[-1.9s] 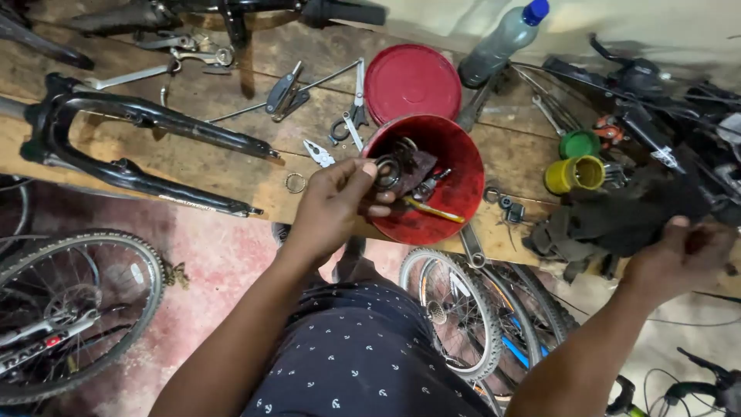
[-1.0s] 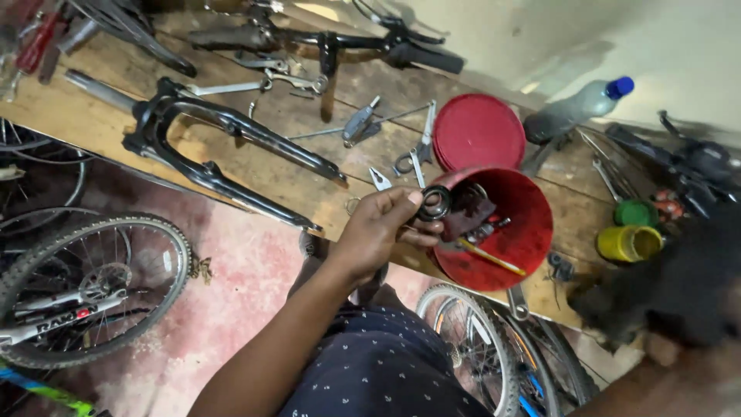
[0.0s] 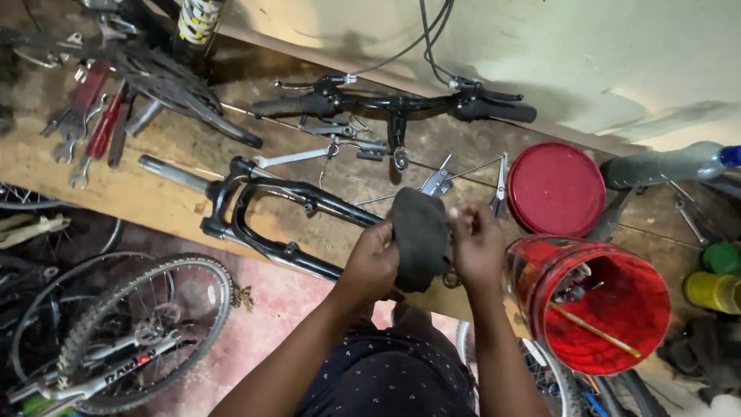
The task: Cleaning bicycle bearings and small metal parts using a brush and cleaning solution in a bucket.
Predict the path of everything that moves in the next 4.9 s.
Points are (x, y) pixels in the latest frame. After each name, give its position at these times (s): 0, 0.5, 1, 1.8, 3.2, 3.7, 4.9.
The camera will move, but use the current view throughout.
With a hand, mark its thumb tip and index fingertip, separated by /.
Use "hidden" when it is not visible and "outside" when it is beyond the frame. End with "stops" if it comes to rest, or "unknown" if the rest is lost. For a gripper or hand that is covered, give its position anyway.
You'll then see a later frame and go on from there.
black metal headset ring: hidden hidden hidden hidden hidden (423, 180) (439, 186)
dark grey cloth: (419, 237) (363, 212) (344, 194) (455, 191) (452, 171) (502, 149) (454, 166)
grey folding multi-tool: (434, 183) (437, 183) (405, 179) (358, 173) stops
left hand: (418, 226)/(435, 229) (356, 206)/(373, 205) (338, 194)/(357, 186) (442, 196)/(443, 189) (448, 205)/(441, 197) (420, 193)/(422, 188) (430, 201)/(433, 178)
right hand: (456, 208)/(457, 216) (427, 195)/(445, 182) (378, 185)/(376, 184) (474, 222)/(471, 209) (470, 179)/(491, 181) (473, 182)/(464, 165) (458, 220)/(453, 212)

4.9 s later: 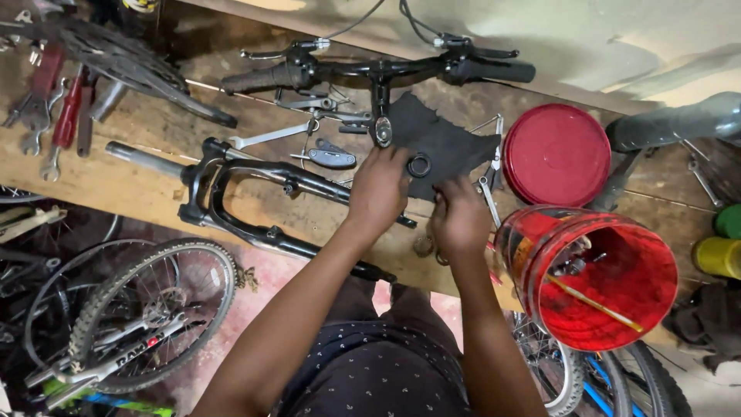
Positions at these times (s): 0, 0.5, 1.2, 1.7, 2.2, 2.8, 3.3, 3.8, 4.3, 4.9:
red plastic bucket: (593, 277) (593, 277) (593, 277) (595, 271) (557, 186) (552, 168) (549, 217) (571, 215) stops
yellow toothbrush: (594, 303) (594, 303) (594, 303) (594, 303) (594, 303) (594, 303) (517, 228) (511, 240) (544, 243) (592, 227)
caged ball bearing ring: (424, 247) hidden hidden hidden hidden hidden hidden (434, 231) (528, 222) (538, 210)
caged ball bearing ring: (443, 256) (538, 348) hidden hidden hidden hidden hidden hidden hidden hidden
left hand: (408, 183)/(409, 158) (420, 253)/(430, 244) (410, 262)/(419, 251) (432, 257)/(432, 241) (431, 251)/(436, 242) (422, 241)/(416, 229) (426, 253)/(418, 231) (449, 239)/(435, 236) (525, 221)/(531, 212) (544, 219)/(535, 194)
right hand: (440, 202)/(434, 194) (506, 308)/(506, 304) (636, 298)/(673, 305) (633, 291)/(624, 301) (568, 216)/(564, 229) (542, 222)/(553, 191) (546, 243)/(546, 247) (523, 252)/(532, 245) (546, 249)/(535, 233) (606, 250)/(605, 238)

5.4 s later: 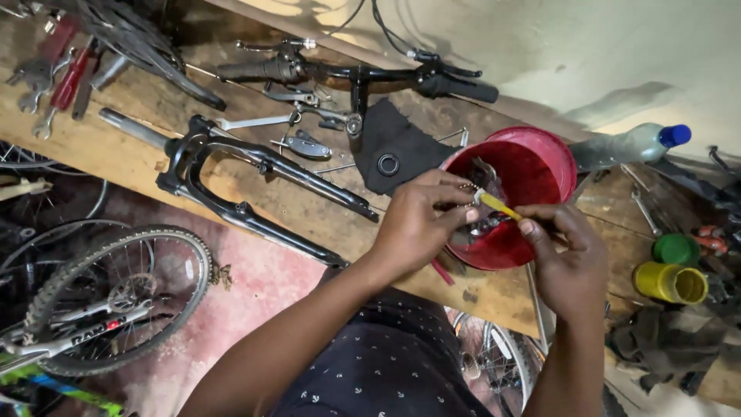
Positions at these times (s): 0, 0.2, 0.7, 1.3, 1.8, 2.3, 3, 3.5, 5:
yellow toothbrush: (501, 207) (505, 213) (511, 197) (523, 188) (517, 201) (525, 196) (519, 195) (523, 192) (471, 230)
caged ball bearing ring: (465, 197) (475, 195) (487, 195) (489, 194) (497, 203) (484, 192) (482, 200) (484, 200) (455, 193)
left hand: (471, 217)/(475, 203) (474, 219)/(480, 210) (493, 216)/(499, 201) (492, 213)/(498, 200) (497, 216)/(503, 209) (498, 207)/(493, 192) (487, 207)/(486, 194) (493, 210)/(488, 202) (458, 202)/(456, 188)
right hand: (521, 220)/(522, 211) (513, 211)/(516, 205) (524, 196)/(527, 198) (535, 199)/(538, 203) (529, 203)/(535, 208) (538, 215)/(541, 214) (523, 210)/(527, 210) (530, 210)/(535, 213) (493, 243)/(483, 231)

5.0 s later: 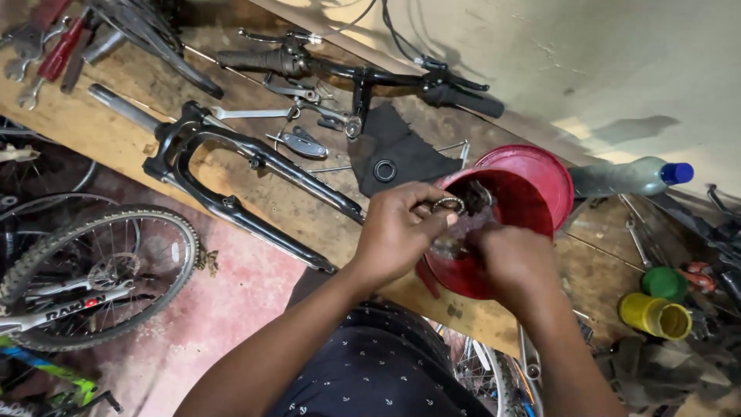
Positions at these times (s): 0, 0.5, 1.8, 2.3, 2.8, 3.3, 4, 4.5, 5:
yellow toothbrush: (461, 247) (522, 234) (502, 225) (508, 222) (514, 223) (464, 252) (489, 242) (510, 234) (502, 236)
caged ball bearing ring: (448, 206) (467, 207) (473, 216) (473, 216) (477, 217) (463, 209) (460, 215) (461, 218) (469, 228)
left hand: (450, 216)/(449, 200) (475, 218)/(473, 203) (487, 226)/(490, 219) (484, 223)/(486, 217) (482, 218)/(482, 213) (465, 212)/(466, 203) (460, 220)/(461, 207) (471, 222)/(471, 213) (475, 231)/(484, 231)
right hand: (482, 257)/(474, 244) (535, 258)/(535, 245) (527, 237)/(521, 232) (531, 236)/(528, 235) (547, 234)/(539, 230) (477, 260)/(481, 253) (471, 232)/(474, 238) (538, 260)/(534, 247) (526, 257)/(520, 243)

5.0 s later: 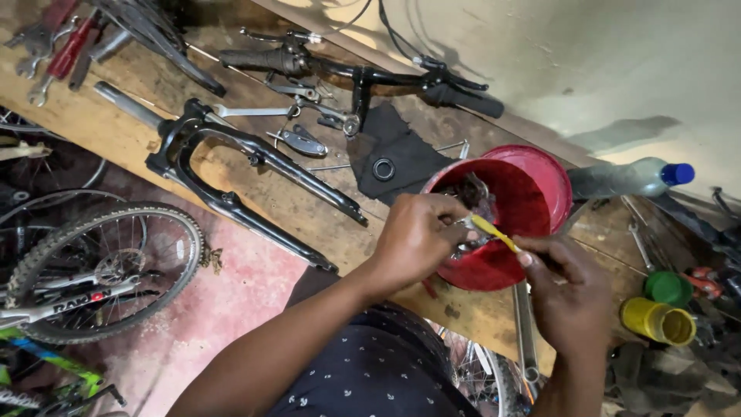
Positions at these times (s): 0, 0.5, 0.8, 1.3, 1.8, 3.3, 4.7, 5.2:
yellow toothbrush: (497, 233) (515, 220) (521, 226) (504, 223) (512, 221) hidden (506, 230) (490, 227)
caged ball bearing ring: (463, 224) (471, 214) (475, 212) (471, 215) (475, 214) (456, 200) (469, 224) (462, 221)
left hand: (469, 227)/(477, 227) (480, 221)/(486, 214) (479, 211)/(482, 211) (475, 220)/(484, 217) (469, 213)/(481, 214) (449, 208)/(452, 196) (467, 221)/(474, 215) (466, 224)/(473, 207)
right hand: (521, 254)/(515, 240) (542, 243)/(530, 230) (550, 244)/(541, 235) (537, 242)/(526, 234) (544, 240)/(531, 233) (468, 252)/(467, 244) (534, 254)/(530, 251) (521, 248)/(516, 246)

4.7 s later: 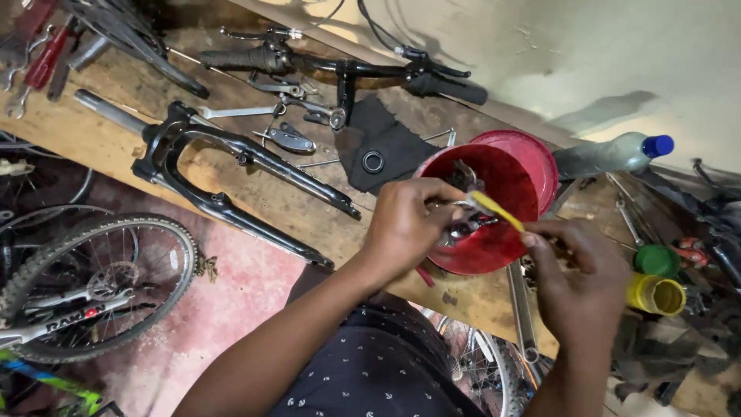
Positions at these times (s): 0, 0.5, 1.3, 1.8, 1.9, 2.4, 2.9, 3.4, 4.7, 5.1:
yellow toothbrush: (499, 211) (483, 210) (489, 199) (498, 196) (497, 194) (502, 201) (507, 208) (512, 215) (499, 211) (512, 209)
caged ball bearing ring: (462, 207) (455, 205) (456, 198) (464, 196) (461, 196) (460, 190) (454, 197) (459, 194) (461, 203) (466, 201)
left hand: (460, 205)/(466, 199) (459, 207)/(465, 190) (464, 203)/(470, 189) (462, 201)/(465, 187) (460, 198)/(464, 191) (454, 192)/(457, 183) (460, 202)/(461, 189) (454, 194)/(463, 185) (462, 203)/(468, 200) (467, 198)/(467, 198)
right hand: (527, 233)/(524, 230) (514, 227)/(509, 226) (514, 223)/(511, 222) (527, 220)/(523, 216) (527, 221)/(525, 216) (461, 229)/(465, 241) (461, 235)/(462, 238) (534, 248)/(534, 229) (530, 225)/(526, 220) (551, 224)/(549, 224)

